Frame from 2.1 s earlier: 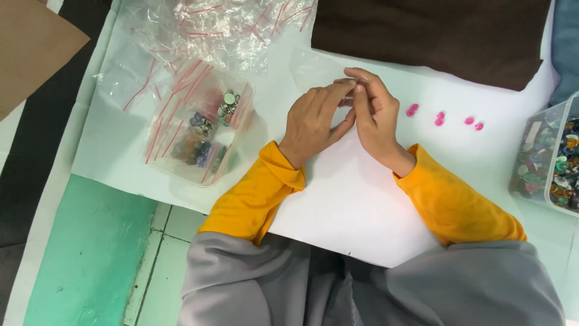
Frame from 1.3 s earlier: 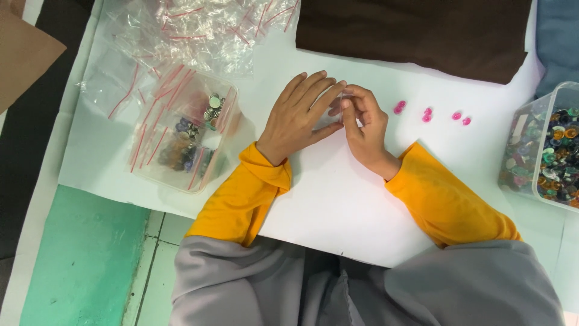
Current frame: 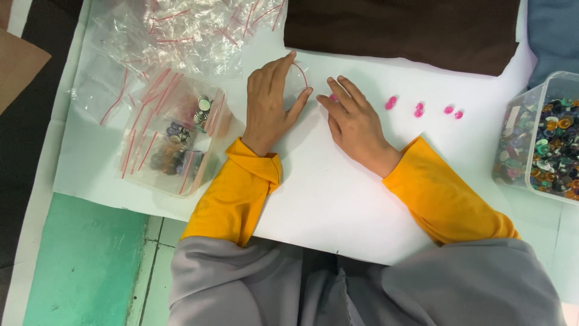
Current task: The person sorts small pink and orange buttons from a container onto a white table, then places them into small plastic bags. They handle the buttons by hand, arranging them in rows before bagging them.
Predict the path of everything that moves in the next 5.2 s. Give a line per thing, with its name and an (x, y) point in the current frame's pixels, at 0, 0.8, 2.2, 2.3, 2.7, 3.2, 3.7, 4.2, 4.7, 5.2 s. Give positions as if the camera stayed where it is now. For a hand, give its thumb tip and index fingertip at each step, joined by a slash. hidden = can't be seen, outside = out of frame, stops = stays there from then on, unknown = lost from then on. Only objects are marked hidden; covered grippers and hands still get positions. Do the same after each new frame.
small clear zip bag with red stripe: (295, 81) (359, 94) (374, 121) (366, 115) (269, 58) (317, 85) (345, 106) (308, 68) (380, 118) (345, 64)
pink button: (334, 96) (334, 96) (334, 96) (334, 96) (334, 96) hidden hidden hidden (399, 118) (385, 99)
pink button: hidden (368, 106) (390, 126) hidden hidden hidden hidden hidden hidden hidden
pink button: (389, 105) (389, 105) (389, 105) (389, 105) (389, 105) (389, 105) (389, 105) (389, 105) (389, 105) (408, 110)
left hand: (308, 87)/(293, 56) (366, 90)/(370, 68) (392, 137)/(390, 96) (383, 129)/(379, 88) (281, 67)/(256, 32) (329, 96)/(320, 58) (358, 120)/(356, 77) (311, 79)/(306, 49) (390, 136)/(396, 98) (345, 75)/(339, 39)
right hand: (330, 111)/(319, 97) (374, 140)/(363, 138) (401, 128)/(398, 110) (411, 125)/(402, 106) (323, 85)/(312, 58) (345, 94)/(341, 89) (375, 114)/(371, 100) (363, 127)/(355, 121) (396, 127)/(402, 123) (406, 110)/(401, 91)

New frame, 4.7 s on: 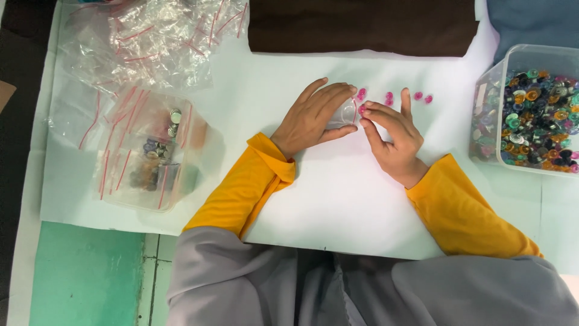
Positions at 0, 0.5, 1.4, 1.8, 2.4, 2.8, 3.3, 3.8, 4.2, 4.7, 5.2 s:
small clear zip bag with red stripe: (345, 111) (300, 63) (336, 100) (346, 105) (319, 80) (324, 84) (244, 43) (273, 52) (332, 101) (323, 91) (378, 76)
pink button: (363, 110) (348, 93) hidden hidden hidden hidden hidden hidden hidden hidden hidden
left hand: (358, 128)/(356, 90) (300, 74)/(291, 40) (346, 115)/(341, 76) (357, 120)/(354, 84) (328, 90)/(316, 57) (333, 94)/(324, 61) (249, 53)/(229, 26) (280, 64)/(264, 32) (348, 117)/(332, 76) (334, 101)/(320, 64) (386, 88)/(385, 52)
right hand: (360, 119)/(365, 114) (369, 101)/(362, 83) (355, 94)/(355, 95) (373, 112)/(365, 102) (357, 113)/(362, 105) (354, 89)/(358, 63) (299, 152)/(284, 133) (314, 171)/(286, 169) (357, 96)/(369, 89) (390, 76)/(376, 67) (391, 126)/(378, 119)

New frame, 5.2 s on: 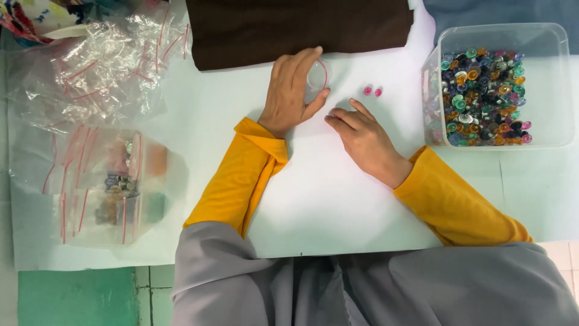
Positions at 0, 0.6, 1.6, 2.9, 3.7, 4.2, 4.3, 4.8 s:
small clear zip bag with red stripe: (317, 77) (323, 91) (333, 102) (350, 111) (326, 112) (353, 68) (352, 66) (344, 74)
pink button: (325, 102) (325, 102) (363, 124) hidden hidden hidden hidden hidden
pink button: (367, 91) (367, 91) (367, 91) (387, 108) hidden hidden hidden hidden
pink button: (378, 92) (378, 92) (378, 92) (389, 109) hidden hidden hidden hidden
left hand: (327, 87)/(318, 53) (337, 104)/(331, 66) (346, 114)/(343, 78) (362, 126)/(358, 85) (316, 128)/(334, 78) (346, 103)/(343, 74) (346, 92)/(346, 82) (337, 91)/(337, 91)
right hand: (343, 123)/(328, 118) (354, 123)/(343, 121) (355, 132)/(358, 118) (387, 110)/(388, 98) (332, 128)/(337, 82) (355, 85)/(356, 87) (353, 87)/(352, 88) (346, 101)/(346, 92)

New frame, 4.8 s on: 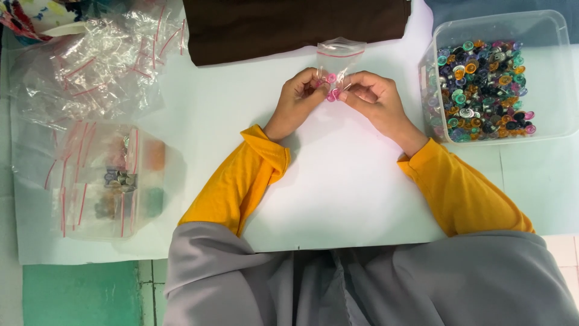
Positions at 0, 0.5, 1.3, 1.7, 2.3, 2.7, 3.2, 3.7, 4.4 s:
small clear zip bag with red stripe: (337, 69) (345, 76) (354, 76) (354, 74) (353, 78) (352, 85) (356, 76) (345, 67) (345, 65)
left hand: (331, 86)/(331, 86) (338, 99)/(334, 95) (338, 103)/(339, 97) (338, 106)/(336, 96) (342, 109)/(339, 103) (340, 111)/(337, 104) (345, 106)/(340, 101) (336, 97)/(336, 87) (339, 100)/(339, 89)
right hand: (339, 95)/(340, 86) (339, 99)/(340, 93) (346, 92)/(349, 86) (346, 92)/(349, 83) (344, 97)/(347, 85) (345, 97)/(348, 90) (348, 91)/(351, 83) (349, 95)/(349, 81) (346, 96)/(347, 88)

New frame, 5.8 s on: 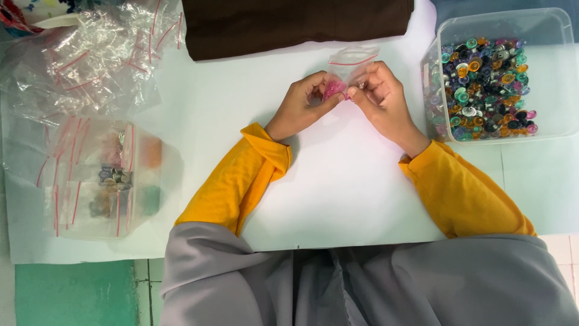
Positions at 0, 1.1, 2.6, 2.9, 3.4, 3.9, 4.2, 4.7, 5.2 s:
small clear zip bag with red stripe: (346, 72) (356, 65) (358, 67) (359, 71) (365, 63) (360, 68) (357, 70) (367, 68) (360, 68)
right hand: (349, 90)/(356, 78) (351, 89)/(354, 79) (355, 88)/(355, 72) (349, 93)/(354, 77) (356, 87)/(359, 71) (352, 90)/(359, 80) (354, 89)/(357, 76) (356, 84)/(358, 78) (359, 80)/(356, 74)

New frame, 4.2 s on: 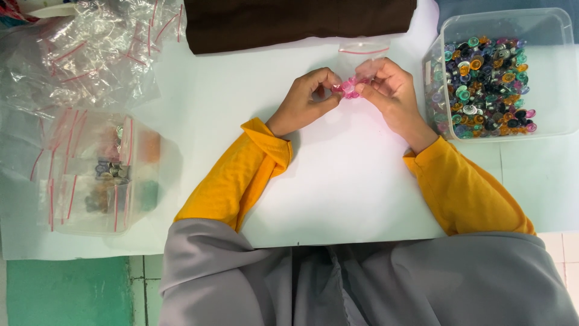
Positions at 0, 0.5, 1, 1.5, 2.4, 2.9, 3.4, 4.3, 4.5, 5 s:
small clear zip bag with red stripe: (359, 68) (370, 66) (363, 65) (337, 76) (338, 79) (345, 69) (345, 69) (343, 70) (341, 64) (352, 67)
left hand: (339, 96)/(339, 92) (345, 97)/(344, 91) (344, 92)/(345, 88) (351, 106)/(347, 90) (348, 101)/(345, 94) (348, 90)/(347, 88) (343, 88)/(344, 86) (342, 86)/(343, 83) (343, 86)/(345, 78) (336, 84)/(336, 86)
right hand: (356, 86)/(360, 73) (358, 81)/(360, 76) (361, 78)/(358, 72) (353, 89)/(354, 78) (349, 92)/(347, 89) (354, 84)/(352, 81) (341, 102)/(348, 78) (345, 93)/(350, 79) (347, 96)/(352, 79) (351, 89)/(355, 83)

